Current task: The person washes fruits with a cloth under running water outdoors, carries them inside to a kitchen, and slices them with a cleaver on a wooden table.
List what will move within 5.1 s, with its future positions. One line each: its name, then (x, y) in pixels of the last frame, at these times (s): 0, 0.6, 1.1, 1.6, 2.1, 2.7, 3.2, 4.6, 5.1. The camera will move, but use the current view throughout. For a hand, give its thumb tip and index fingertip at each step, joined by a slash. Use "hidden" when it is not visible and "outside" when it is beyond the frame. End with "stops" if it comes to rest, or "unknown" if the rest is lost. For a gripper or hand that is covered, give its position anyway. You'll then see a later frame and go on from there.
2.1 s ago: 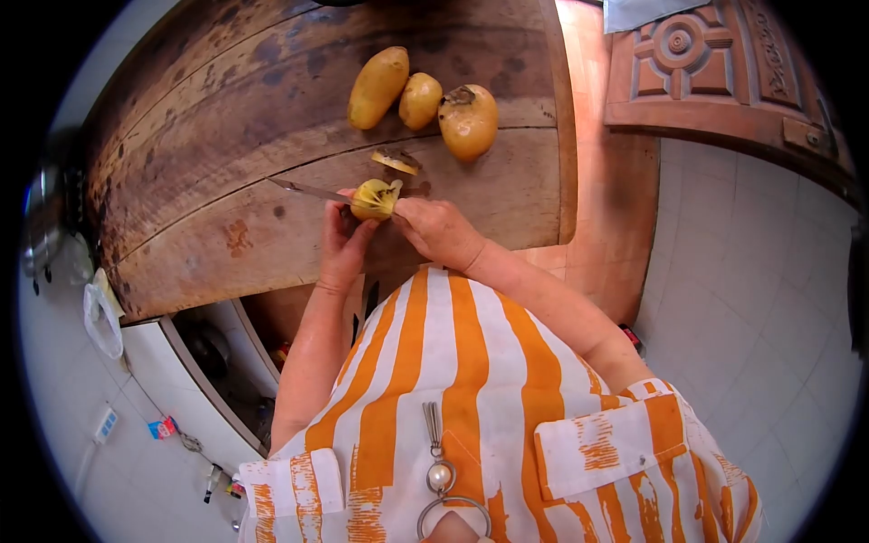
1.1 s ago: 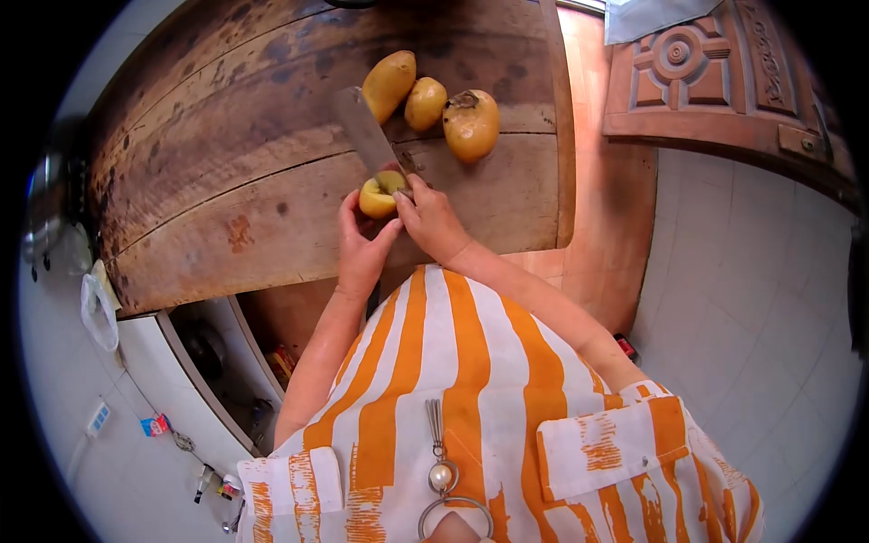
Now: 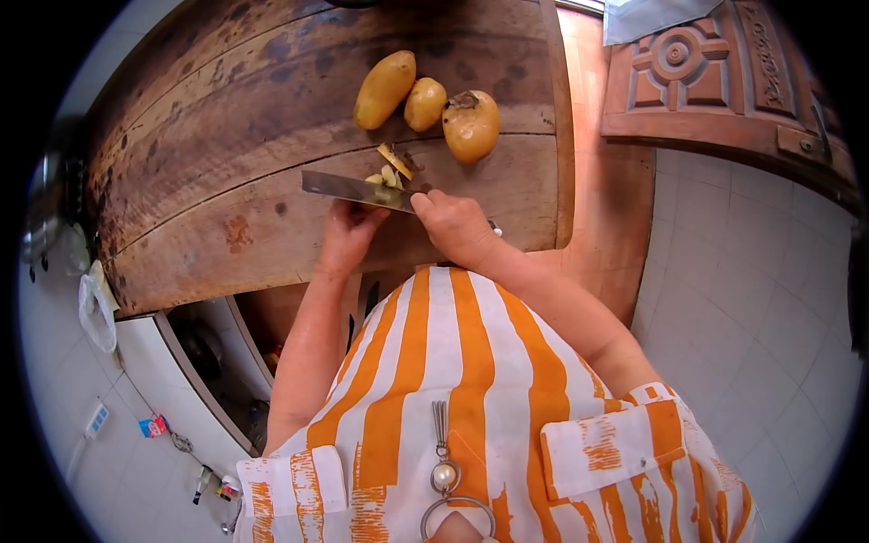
steel cleaver: (364, 193) (386, 182) (323, 198) (310, 195) (302, 193) (313, 171) (338, 160) (319, 154) (341, 147)
small cut potato: (373, 190) (375, 202) (359, 192) (349, 186) (344, 182) (345, 180) (353, 182) (346, 190) (358, 187)
round potato slice with dark center: (395, 162) (417, 145) stops
left hand: (389, 212)/(375, 187) (374, 222)/(362, 186) (365, 209)/(343, 178) (347, 199)/(340, 172) (341, 194)/(338, 171) (345, 183)/(346, 173) (355, 184)/(346, 164) (363, 201)/(349, 179) (362, 206)/(347, 179)
right hand: (427, 211)/(428, 208) (422, 219)/(425, 210) (395, 220)/(393, 217) (383, 208)/(383, 208) (371, 202)/(369, 201) (371, 200)/(370, 195) (381, 202)/(386, 198) (371, 194)/(377, 190) (386, 204)/(391, 198)

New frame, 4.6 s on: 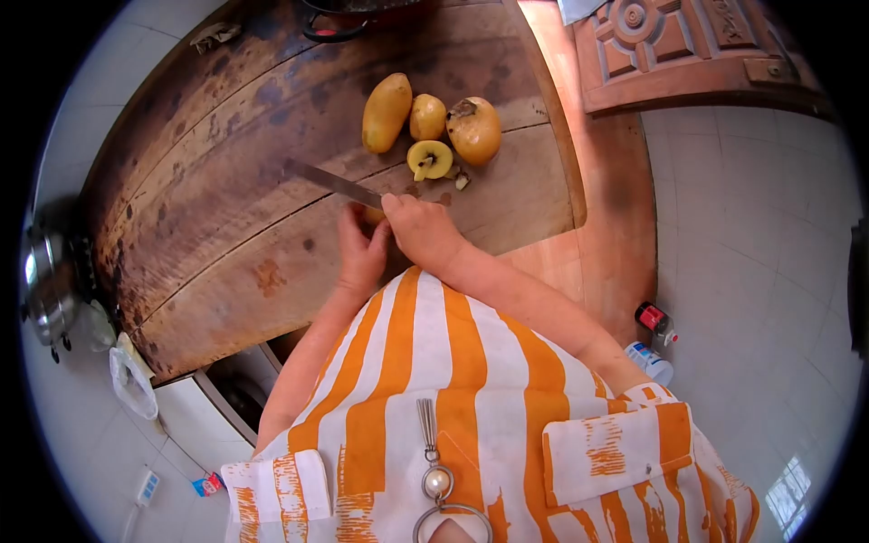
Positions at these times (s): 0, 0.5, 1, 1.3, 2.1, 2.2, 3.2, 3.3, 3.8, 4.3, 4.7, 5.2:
steel cleaver: (339, 185) (360, 173) (346, 195) (357, 168) (371, 195) (363, 188) (429, 177) (441, 175) (485, 160) (511, 160) (524, 154) (547, 154)
small cut potato: (372, 213) (383, 208) (381, 212) (381, 207) (393, 215) (390, 212) (287, 200) (283, 196) (270, 199) stops
long yellow potato: (386, 113) (386, 113) (386, 113) (386, 113) (386, 113) (386, 113) (386, 113) (386, 113) (387, 107) (347, 122) (334, 135) (358, 165)
left hand: (389, 222)/(371, 203) (390, 226)/(370, 203) (392, 228)/(372, 207) (393, 223)/(372, 204) (404, 230)/(382, 210) (404, 230)/(381, 209) (299, 210)/(268, 197) (296, 210)/(262, 196) (398, 137)/(371, 95) (329, 122)/(356, 116) (343, 152)/(316, 122) (492, 157)/(487, 99)
right hand: (397, 212)/(402, 207) (415, 218)/(418, 212) (404, 222)/(405, 216) (401, 208)/(408, 206) (430, 227)/(428, 222) (423, 217)/(423, 212) (475, 222)/(483, 220) (485, 222)/(493, 221) (514, 216)/(518, 217) (532, 209)/(534, 210) (539, 203)/(541, 206) (550, 202)/(548, 203)

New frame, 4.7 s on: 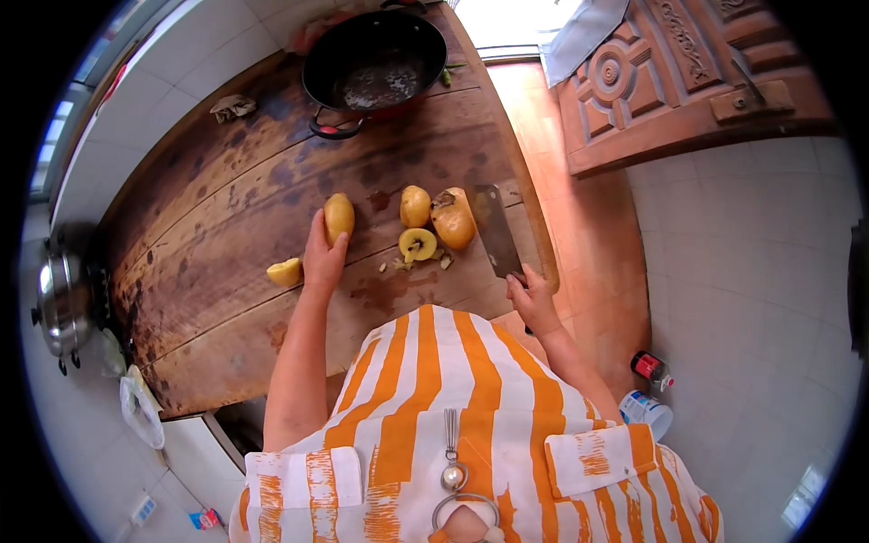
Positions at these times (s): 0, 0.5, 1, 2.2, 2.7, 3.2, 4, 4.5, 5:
steel cleaver: (497, 236) (518, 233) (528, 243) (390, 287) (360, 316) (356, 312) (327, 304) (321, 303) (336, 299)
long yellow potato: (338, 219) (355, 245) stops
large blemished potato: (454, 219) (461, 213) (467, 228) (346, 315) stops
left hand: (345, 236)/(323, 208) (469, 241)/(462, 191) (449, 264)/(475, 223) (344, 341)/(338, 314) (355, 329)/(325, 306) (356, 322)/(328, 308) (356, 325)/(333, 311) stops
right hand: (511, 278)/(513, 280) (521, 276)/(520, 277) (527, 279)/(526, 279) (435, 313)/(438, 310) (418, 323)/(419, 324) (410, 326)/(414, 322) (386, 321)/(385, 314) (377, 317)/(374, 312) (391, 313)/(388, 308)

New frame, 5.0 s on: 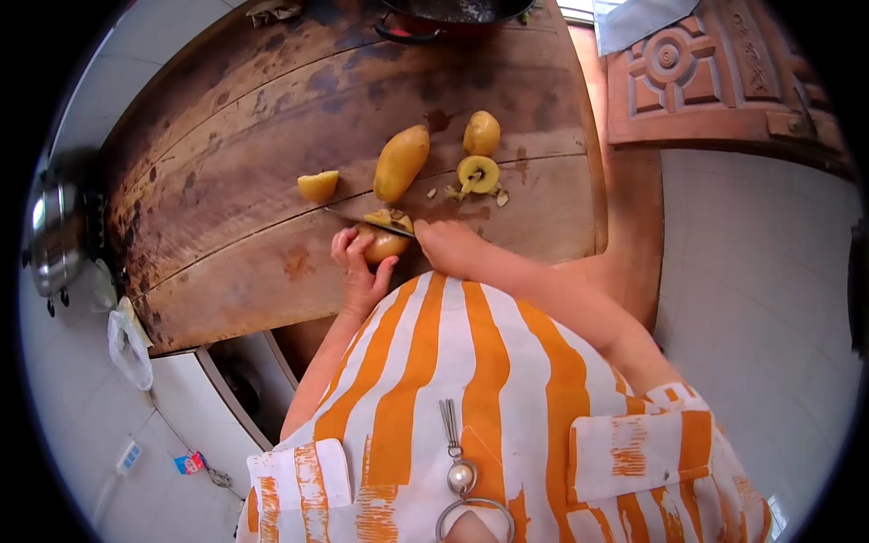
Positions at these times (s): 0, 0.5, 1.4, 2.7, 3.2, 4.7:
steel cleaver: (375, 224) (401, 234) (397, 250) (396, 214) (374, 255) (406, 257)
large blemished potato: (383, 240) (378, 256) (393, 261) (407, 264) (408, 267) (416, 275)
left hand: (394, 262)/(373, 244) (387, 281)/(365, 262) (403, 283)/(375, 248) (422, 283)/(396, 257) (424, 285)/(392, 261) (433, 283)/(401, 263)
right hand: (437, 248)/(435, 242) (456, 256)/(457, 252) (449, 276)/(457, 270) (439, 259)/(446, 257) (435, 273)/(436, 271) (470, 277)/(468, 272)

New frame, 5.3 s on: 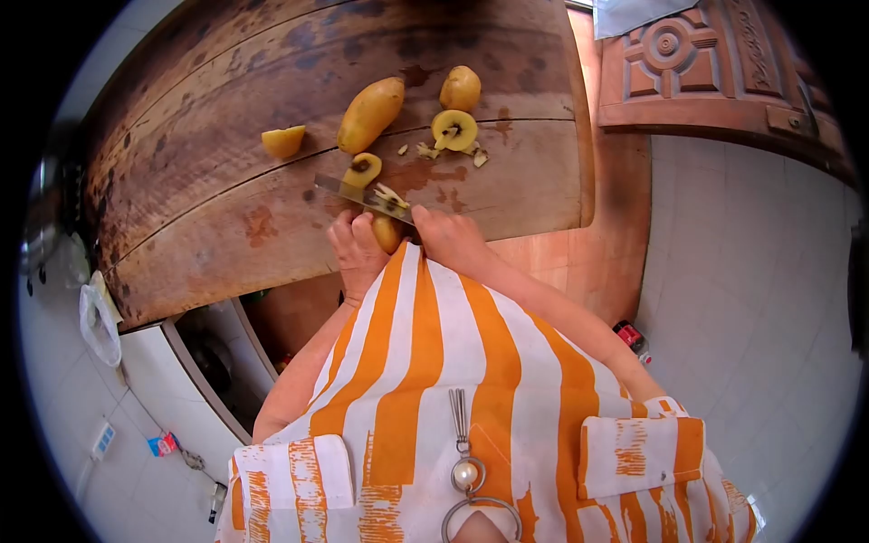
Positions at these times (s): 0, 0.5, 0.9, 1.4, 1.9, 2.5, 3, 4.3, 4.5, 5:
steel cleaver: (368, 200) (395, 213) (377, 224) (352, 239) (345, 249) (345, 221) (347, 242) (351, 223) (363, 233) (370, 212)
oblong potato slice with dark spot: (361, 174) (323, 167) stops
left hand: (408, 239)/(371, 218) (411, 248)/(369, 228) (409, 252)/(366, 238) (410, 253)/(364, 242) (405, 260)/(361, 248) (417, 241)/(369, 234) (416, 247)/(369, 241) (420, 242)/(377, 232) (421, 244)/(377, 235) (416, 240)/(375, 228)
right hand: (424, 232)/(427, 226) (458, 233)/(456, 228) (467, 221)/(464, 216) (427, 234)/(422, 228) (415, 240)/(414, 236) (411, 231)/(409, 223) (419, 231)/(418, 226) (423, 228)/(420, 221) (437, 233)/(433, 227) (441, 223)/(437, 217)

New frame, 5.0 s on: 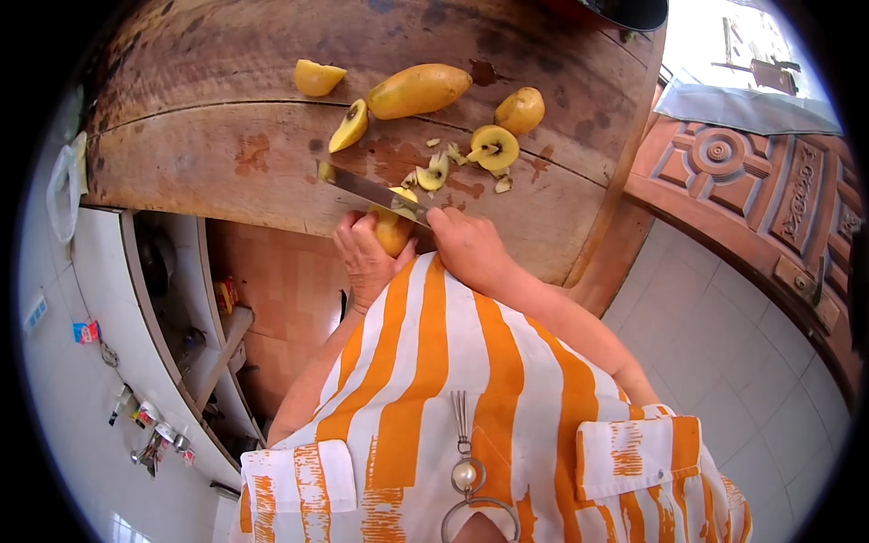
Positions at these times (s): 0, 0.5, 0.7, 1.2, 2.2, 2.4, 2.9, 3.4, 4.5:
steel cleaver: (377, 194) (382, 198) (379, 192) (393, 180) (374, 216) (377, 214) (405, 212) (412, 213) (325, 193)
large blemished potato: (395, 224) (394, 225) (393, 225) (358, 222) (290, 180) (294, 175) (318, 171) (328, 174) (325, 206)
left hand: (411, 240)/(377, 214) (411, 238)/(376, 212) (411, 241)/(376, 213) (359, 237)/(336, 210) (269, 179)/(302, 175) (275, 175)/(308, 173) (314, 184)/(302, 171) (323, 198)/(328, 150) (342, 217)/(320, 176)
right hand: (444, 236)/(443, 228) (449, 236)/(447, 228) (443, 231)/(443, 224) (449, 226)/(451, 220) (424, 263)/(433, 263) (420, 263)/(430, 263) (442, 262)/(448, 264) (448, 262)/(456, 263) (390, 237)/(388, 230)

